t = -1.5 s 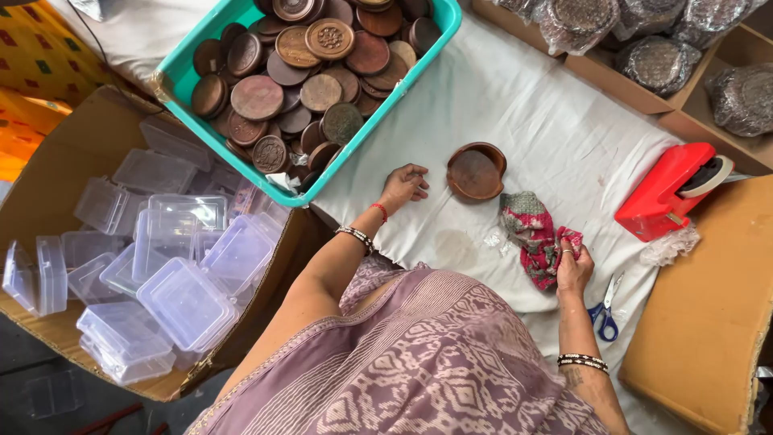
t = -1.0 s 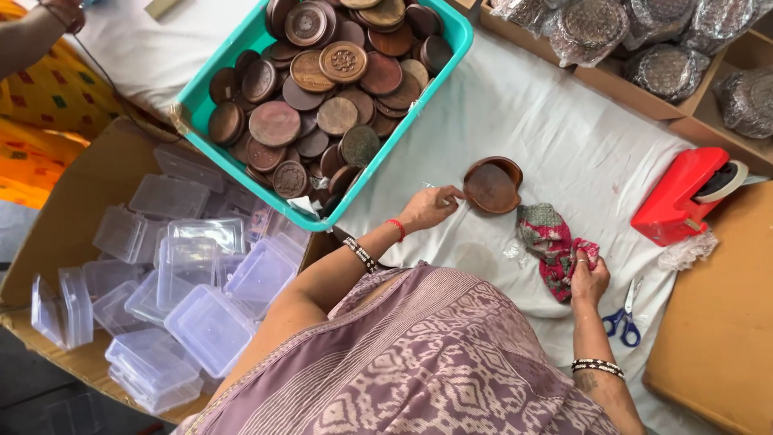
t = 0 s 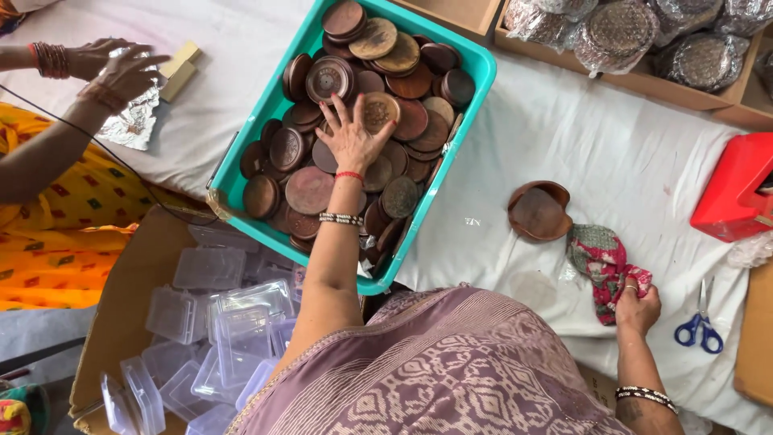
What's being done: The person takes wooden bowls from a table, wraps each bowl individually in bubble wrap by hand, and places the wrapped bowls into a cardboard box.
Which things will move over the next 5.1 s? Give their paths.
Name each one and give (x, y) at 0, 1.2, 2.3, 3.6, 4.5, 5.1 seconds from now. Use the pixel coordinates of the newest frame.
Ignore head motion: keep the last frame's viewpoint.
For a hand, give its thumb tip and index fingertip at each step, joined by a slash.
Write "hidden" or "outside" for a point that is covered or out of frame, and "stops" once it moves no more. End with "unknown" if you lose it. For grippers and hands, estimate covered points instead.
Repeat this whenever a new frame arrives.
pink and grey patterned cloth: (605, 268) (599, 252) (596, 260) stops
flower-carved wooden coaster: (378, 112) (397, 142) (397, 142) (397, 142) (397, 142) (428, 116)
worn brown wooden coaster: hidden (373, 182) (532, 202) (532, 202) hidden hidden
reddish-brown wooden coaster: (408, 120) (408, 120) (408, 120) (437, 110) (528, 198) (529, 203)
left hand: (395, 126)/(361, 95) (394, 208)/(374, 150) (506, 191)/(516, 170) (438, 113)/(428, 110) (513, 190)/(514, 180) (438, 112)/(435, 104)
right hand: (629, 274)/(633, 284) (627, 262)/(626, 267) (624, 269)/(625, 277) stops

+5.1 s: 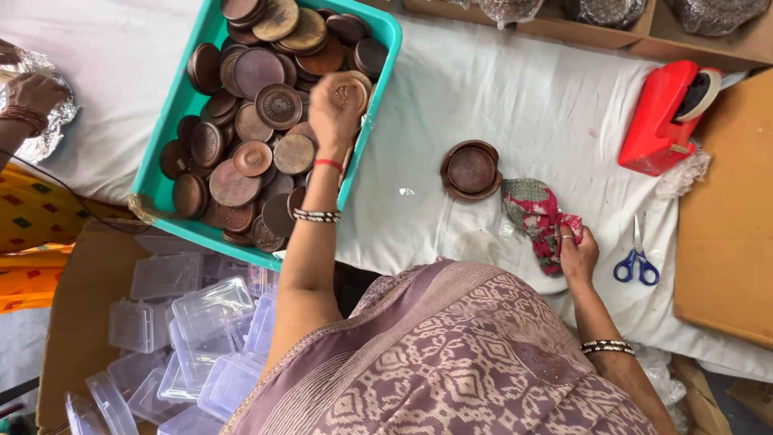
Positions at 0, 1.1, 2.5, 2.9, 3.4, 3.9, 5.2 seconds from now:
flower-carved wooden coaster: (344, 93) (349, 97) (343, 97) (338, 96) (289, 99) (257, 108) (349, 63)
dark purple wooden coaster: hidden (300, 92) (470, 166) stops
left hand: (354, 88)/(350, 79) (292, 95)/(281, 86) (377, 97)/(377, 88) (357, 120)/(346, 93) (321, 123)/(289, 100) (270, 125)/(248, 115) (324, 55)/(310, 23)

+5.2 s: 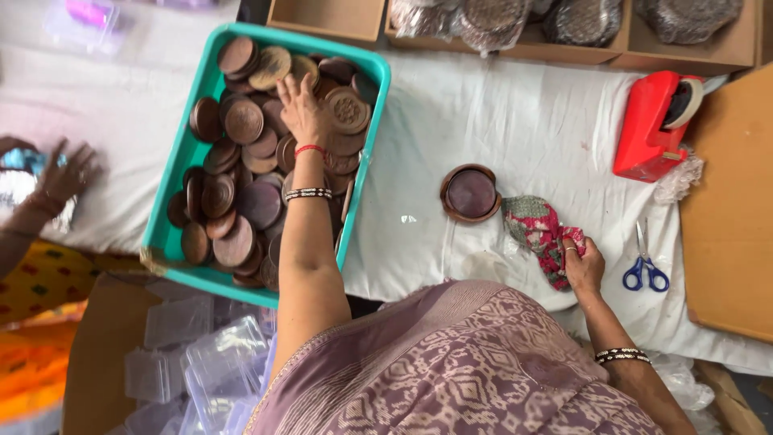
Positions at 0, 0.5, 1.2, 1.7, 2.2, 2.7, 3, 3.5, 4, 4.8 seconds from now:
pink and grey patterned cloth: (540, 236) (531, 242) (537, 220) (545, 220) stops
yellowish carved wooden coaster: (301, 73) (301, 73) (305, 127) (393, 135) (466, 173) (476, 182) (476, 182) (476, 182) hidden hidden
yellowish carved wooden coaster: (269, 68) (260, 78) (283, 129) (375, 124) (436, 158) (453, 172) (442, 171) (459, 175) (474, 180) (462, 183)
left hand: (322, 98)/(306, 71) (311, 105)/(290, 70) (303, 145)/(301, 124) (362, 133)/(359, 123) (421, 149)/(427, 152) (442, 160)/(446, 163) (431, 161)/(435, 165) (448, 168)/(439, 155) (475, 191)/(464, 156) (485, 198)/(457, 157)

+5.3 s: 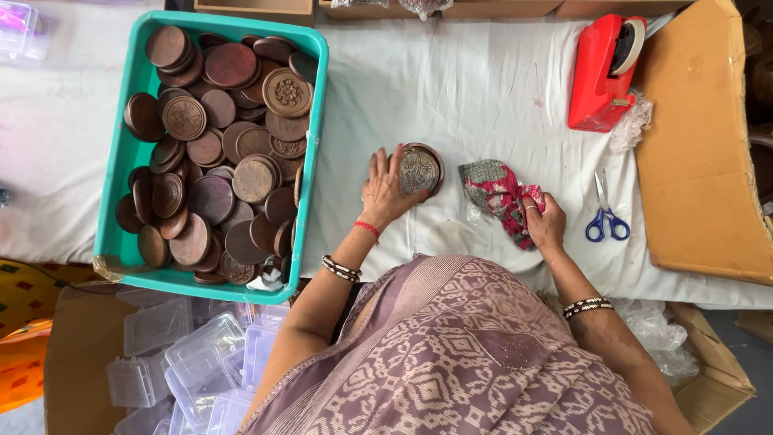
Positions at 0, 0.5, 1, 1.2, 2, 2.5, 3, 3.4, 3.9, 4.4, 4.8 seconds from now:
pink and grey patterned cloth: (500, 197) (500, 198) (498, 198) (503, 195) (669, 190) (639, 204) (630, 214) stops
wooden bowl-shaped coaster holder: (415, 172) (415, 169) (435, 156) (437, 165) (439, 171) stops
yellowish carved wooden coaster: (414, 170) (418, 167) (441, 155) (444, 163) (441, 171) stops
crumpled clear plastic wrap: (632, 122) (632, 122) (632, 122) (632, 122) (632, 122) (632, 122) (632, 122) (579, 144) (482, 191) (485, 197) (502, 201)
left hand: (426, 193)/(396, 146) (437, 197)/(428, 142) (443, 191)/(443, 133) (441, 201)/(446, 147) (442, 201)/(444, 145) (442, 204)/(443, 149) (441, 204)/(443, 147) (451, 202)/(442, 138) (476, 197)/(476, 189) (482, 212)/(488, 196) (461, 203)/(466, 201)
right hand: (525, 197)/(532, 200) (524, 197)/(531, 202) (515, 199)/(523, 202) (516, 198)/(524, 198) (651, 191)/(666, 192) (583, 222)/(600, 206) (574, 167)/(590, 147) (600, 166)/(588, 156) (508, 197)/(499, 186) (490, 203)/(518, 167) (543, 184)/(533, 178)

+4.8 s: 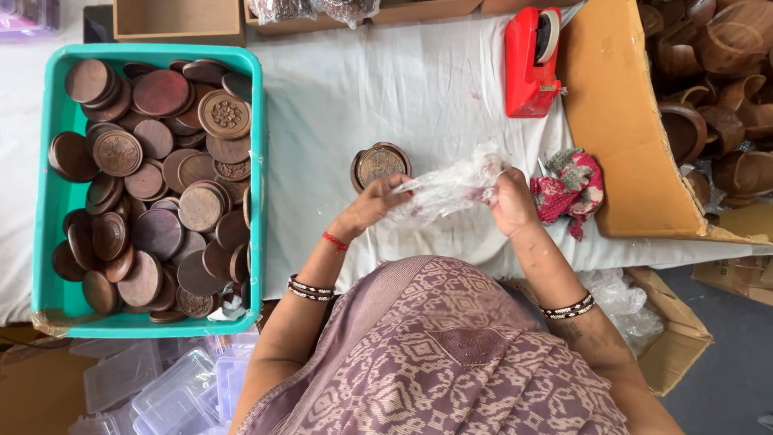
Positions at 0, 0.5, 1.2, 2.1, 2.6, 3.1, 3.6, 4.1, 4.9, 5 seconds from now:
crumpled clear plastic wrap: (449, 188) (434, 187) (513, 249) hidden hidden hidden hidden hidden hidden hidden
left hand: (413, 196)/(418, 193) (382, 168)/(382, 179) (416, 224)/(419, 218) (396, 210)/(398, 215) (386, 203)/(390, 204) (384, 200)/(389, 199) (386, 200)/(390, 198) (387, 183)/(388, 184) (393, 181)/(394, 180) (395, 181)/(395, 180)
right hand: (489, 167)/(479, 162) (481, 178)/(490, 155) (515, 246)/(516, 237) (579, 316)/(582, 315) (520, 285)/(525, 282) (511, 300)/(517, 295) (526, 315)/(533, 313) (582, 265)/(591, 255) (691, 274)/(679, 283) (663, 273)/(657, 287)

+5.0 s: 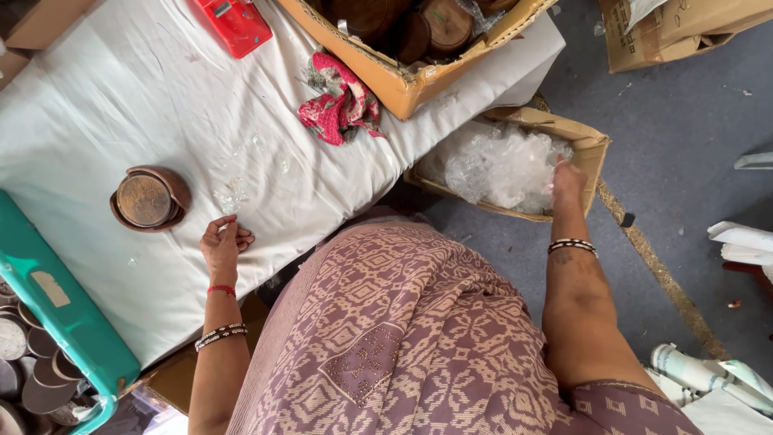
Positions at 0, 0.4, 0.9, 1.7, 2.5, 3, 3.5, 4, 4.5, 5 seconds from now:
bubble wrap piece: hidden hidden hidden (409, 167) (397, 193) (380, 181) (382, 176) (371, 202) (359, 208) (358, 205)
left hand: (234, 222)/(236, 218) (235, 219)/(238, 215) (232, 223)/(235, 219) (374, 218)/(379, 181) (377, 215)/(373, 217) (362, 207)/(351, 204) (361, 197)/(346, 202) (353, 205)/(347, 194) (335, 208)/(336, 189) (333, 203)/(335, 181)
right hand: (562, 149)/(561, 167) (502, 158)/(508, 159) (444, 197)/(456, 189) (388, 200)/(394, 196) (457, 198)/(448, 188) (549, 187)/(568, 171) (439, 181)/(447, 156) (379, 211)/(368, 183) (472, 182)/(471, 167) (522, 130)/(518, 133)

